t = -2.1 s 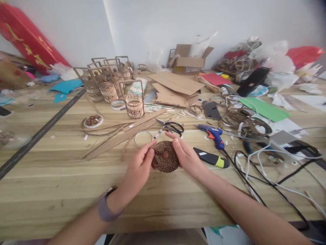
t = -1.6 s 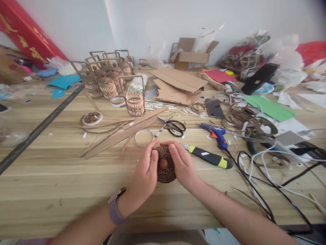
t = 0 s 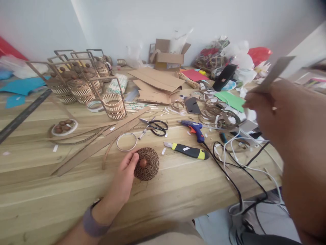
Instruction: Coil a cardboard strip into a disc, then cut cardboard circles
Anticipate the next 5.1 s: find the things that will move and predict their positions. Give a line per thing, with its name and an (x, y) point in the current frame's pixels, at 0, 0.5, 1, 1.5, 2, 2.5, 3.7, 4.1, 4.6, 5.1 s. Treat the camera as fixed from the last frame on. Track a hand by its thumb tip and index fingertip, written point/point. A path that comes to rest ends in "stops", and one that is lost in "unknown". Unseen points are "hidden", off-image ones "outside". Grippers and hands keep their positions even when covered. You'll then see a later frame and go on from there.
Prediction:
coiled cardboard disc lid with bead knob: (146, 164) (146, 160) (145, 162) (145, 162) (145, 155) (145, 156) (143, 154) (144, 155) (144, 152) (145, 160)
left hand: (140, 151)/(142, 150) (136, 151)/(140, 147) (138, 152)/(140, 148) (140, 152)/(139, 146) (145, 155)/(146, 152) (146, 157)/(147, 152) (144, 154)/(143, 150) (144, 153)/(143, 148) (144, 155)/(145, 150) (143, 151)/(147, 154)
right hand: (241, 87)/(238, 97) (154, 144)/(153, 150) (142, 153)/(145, 163) (144, 153)/(147, 163) (147, 149)/(147, 155) (149, 150)/(147, 156) (146, 151)/(145, 155) (147, 150)/(146, 156) (149, 149)/(147, 153) (149, 149)/(148, 154)

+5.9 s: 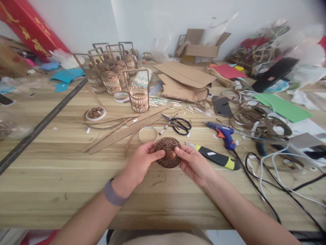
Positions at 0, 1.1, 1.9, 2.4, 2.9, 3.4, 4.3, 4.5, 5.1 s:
left hand: (170, 152)/(169, 146) (168, 151)/(166, 145) (170, 152)/(167, 145) (166, 147)/(168, 147) (166, 147)/(169, 148) (168, 149)/(168, 150) (169, 153)/(169, 146) stops
right hand: (174, 148)/(171, 153) (172, 151)/(169, 155) (174, 151)/(170, 151) (179, 145)/(173, 149) (180, 142)/(173, 148) (179, 142)/(170, 149) (180, 143)/(172, 147) (178, 148)/(171, 148) (175, 150)/(170, 154)

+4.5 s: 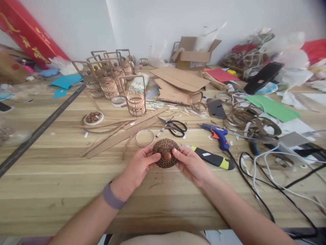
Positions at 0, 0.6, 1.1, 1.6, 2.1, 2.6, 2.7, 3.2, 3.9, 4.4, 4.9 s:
coiled cardboard disc lid with bead knob: (166, 153) (165, 154) (166, 155) (164, 152) (159, 143) (152, 125) (143, 110) (134, 94) stops
left hand: (165, 155)/(164, 150) (164, 154)/(161, 149) (165, 154)/(163, 149) (161, 151)/(159, 147) (157, 141)/(154, 140) (145, 121)/(145, 124) (135, 118)/(135, 121) (133, 125)/(131, 126) (130, 79)/(129, 74) (132, 85)/(130, 81) (130, 86)/(128, 81)
right hand: (172, 149)/(167, 150) (170, 151)/(165, 155) (167, 158)/(164, 149) (169, 153)/(167, 148) (170, 146)/(171, 137) (155, 123)/(151, 119) (146, 109)/(143, 105) (134, 94)/(137, 91) stops

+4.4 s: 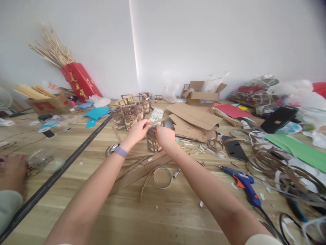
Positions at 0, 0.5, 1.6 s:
left hand: (153, 126)/(151, 123) (151, 127)/(150, 122) (155, 135)/(148, 121)
right hand: (154, 134)/(156, 130) (154, 134)/(157, 130) (160, 136)/(161, 131)

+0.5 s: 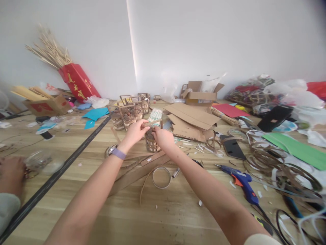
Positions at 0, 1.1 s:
left hand: (150, 128)/(148, 122) (153, 135)/(147, 122)

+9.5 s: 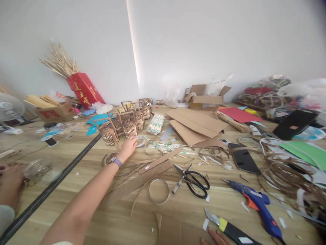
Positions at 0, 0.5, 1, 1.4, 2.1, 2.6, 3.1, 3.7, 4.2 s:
white tape roll: (139, 141) (138, 140) (152, 153) (191, 208) (202, 228) (171, 237) (172, 240) (174, 243) (171, 241)
left hand: (141, 145)/(141, 139) (140, 146)/(140, 141) (152, 163)/(149, 165) (192, 235)/(189, 240) outside/(195, 242) outside/(168, 219) outside/(171, 218) outside/(166, 217) outside/(164, 215)

